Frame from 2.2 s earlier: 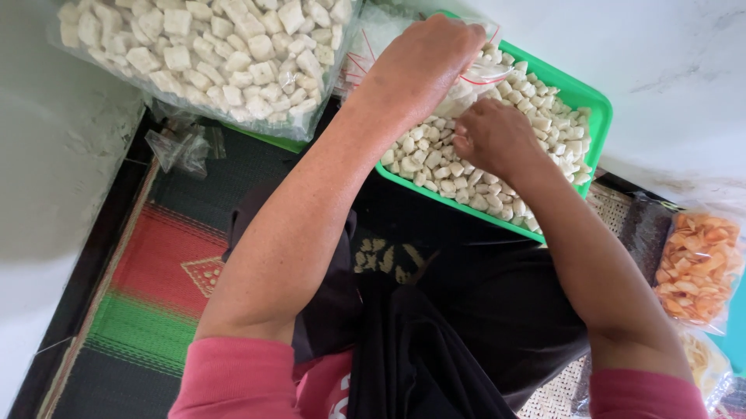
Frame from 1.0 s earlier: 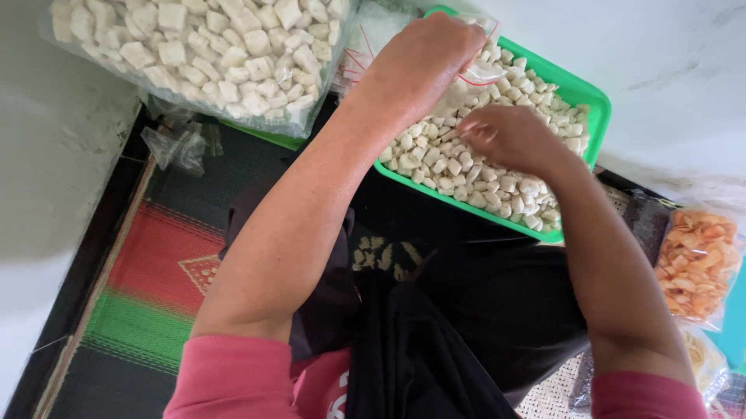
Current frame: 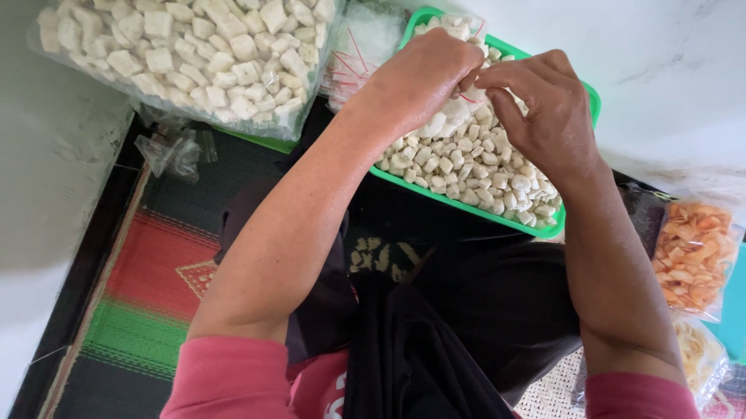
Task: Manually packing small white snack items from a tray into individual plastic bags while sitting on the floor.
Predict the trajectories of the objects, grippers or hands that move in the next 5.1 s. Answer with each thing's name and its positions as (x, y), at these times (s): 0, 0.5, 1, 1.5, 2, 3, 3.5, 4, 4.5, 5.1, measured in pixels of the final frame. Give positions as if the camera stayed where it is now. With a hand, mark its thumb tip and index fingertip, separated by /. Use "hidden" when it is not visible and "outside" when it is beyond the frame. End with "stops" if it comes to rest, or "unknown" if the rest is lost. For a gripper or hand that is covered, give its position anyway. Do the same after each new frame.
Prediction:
small clear zip bag: (452, 114) (455, 114) (461, 134) (489, 161) (667, 183) (551, 239) (551, 239) (551, 239) hidden hidden
left hand: (428, 92)/(448, 96) (438, 94)/(451, 99) (481, 115)/(485, 96) (515, 140)/(502, 141) (501, 119)/(508, 111) (476, 107)/(486, 101) (477, 114)/(481, 112) (498, 108)/(515, 110) (448, 12)/outside outside
right hand: (492, 82)/(482, 85) (496, 103)/(480, 90) (483, 106)/(492, 106) (526, 145)/(531, 143) (728, 176)/(724, 177) (583, 247)/(582, 248) (576, 235)/(578, 229) (690, 118)/(675, 109) (443, 22)/(429, 19) outside

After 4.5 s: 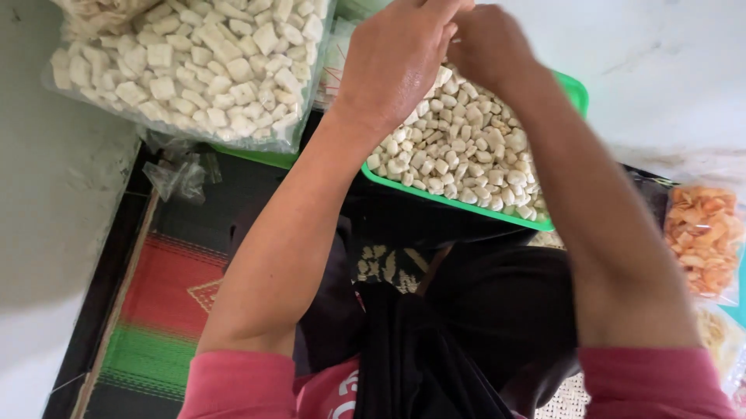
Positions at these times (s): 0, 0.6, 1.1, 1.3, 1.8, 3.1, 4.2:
small clear zip bag: hidden hidden hidden hidden hidden (371, 7) outside
left hand: (446, 28)/(463, 5) (383, 3)/outside (380, 1)/outside (381, 7)/outside (381, 3)/outside (374, 13)/outside (368, 35)/(359, 7)
right hand: (439, 36)/(426, 34) (307, 16)/(300, 17) (349, 75)/(346, 78) (357, 84)/(355, 87) (370, 95)/(371, 102) (393, 5)/outside outside/(518, 6)

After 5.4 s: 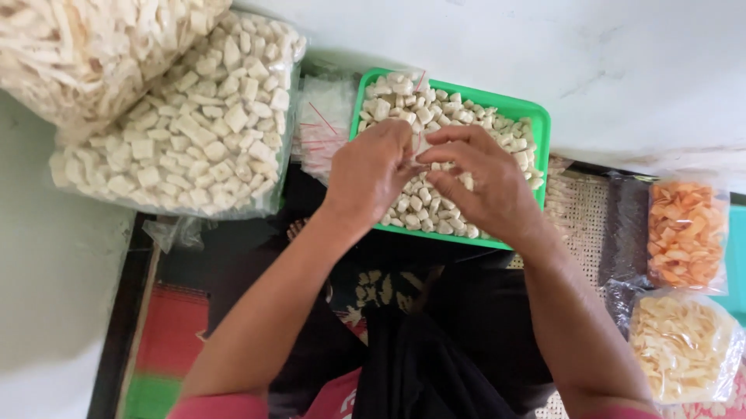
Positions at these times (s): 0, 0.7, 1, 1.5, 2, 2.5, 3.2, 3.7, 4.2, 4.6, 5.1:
small clear zip bag: (417, 149) (434, 187) (445, 212) (417, 202) (417, 205) (411, 209) (421, 207) (385, 173) (380, 171) (385, 157) (383, 155)
left hand: (425, 173)/(403, 163) (447, 174)/(444, 146) (440, 195)/(435, 193) (412, 199)/(409, 200) (411, 204)/(406, 201) (397, 195)/(396, 197) (416, 182)/(415, 176) (377, 156)/(382, 155) (368, 152)/(377, 148) (349, 157)/(373, 152) (358, 156)/(366, 155)
right hand: (428, 169)/(423, 154) (455, 185)/(457, 177) (454, 186)/(452, 180) (422, 197)/(409, 174) (423, 203)/(422, 193) (424, 191)/(420, 181) (426, 167)/(426, 153) (420, 173)/(404, 169) (397, 200)/(396, 184) (396, 198)/(391, 183) (404, 187)/(402, 185)

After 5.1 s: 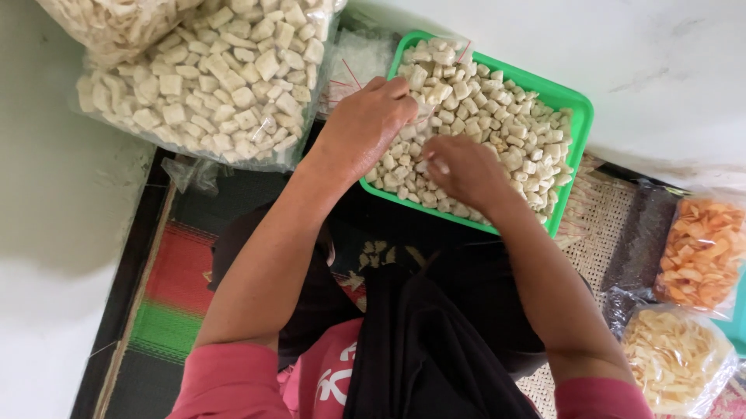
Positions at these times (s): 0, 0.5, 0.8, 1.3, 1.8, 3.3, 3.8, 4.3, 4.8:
small clear zip bag: (415, 126) (437, 149) (439, 157) (447, 144) (444, 154) (437, 114) (451, 121) (446, 126) (457, 138)
handful of white snack pieces: (441, 166) (455, 129) (468, 139) (483, 129) (462, 134) hidden hidden hidden hidden
handful of white snack pieces: hidden hidden hidden hidden hidden hidden hidden (502, 113) (484, 121)
left hand: (389, 123)/(397, 123) (425, 125)/(426, 138) (432, 126)/(433, 141) (434, 124)/(434, 139) (435, 130)/(435, 146) (412, 95)/(416, 113) (435, 96)/(445, 113) (423, 104)/(442, 114) (437, 121)/(454, 129)
right hand: (429, 162)/(427, 160) (454, 132)/(462, 121) (455, 137)/(455, 132) (467, 135)/(476, 120) (462, 140)/(461, 126) (406, 174)/(388, 160) (425, 161)/(426, 166) (500, 119)/(498, 103) (483, 118)/(485, 116)

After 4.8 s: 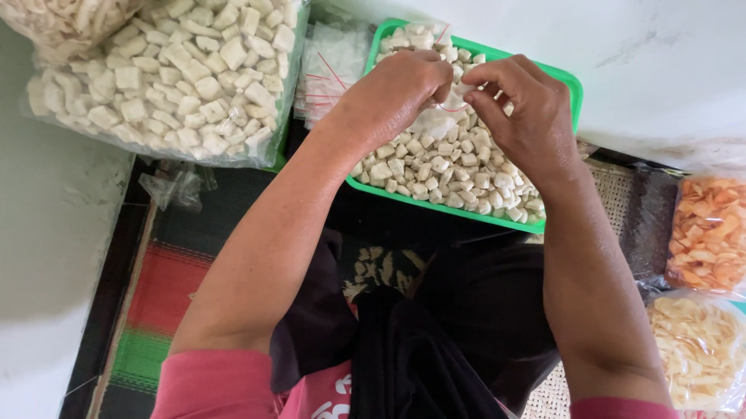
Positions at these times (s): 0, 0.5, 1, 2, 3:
small clear zip bag: (441, 116) (438, 117) (425, 98) (433, 111) (420, 96)
left hand: (418, 100)/(435, 106) (416, 104)/(430, 108) (392, 79)/(412, 89) (404, 94)/(424, 102) (404, 79)/(409, 85)
right hand: (465, 87)/(467, 84) (473, 94)/(456, 89) (428, 133)/(419, 142) (463, 86)/(469, 85) (399, 169)/(385, 160)

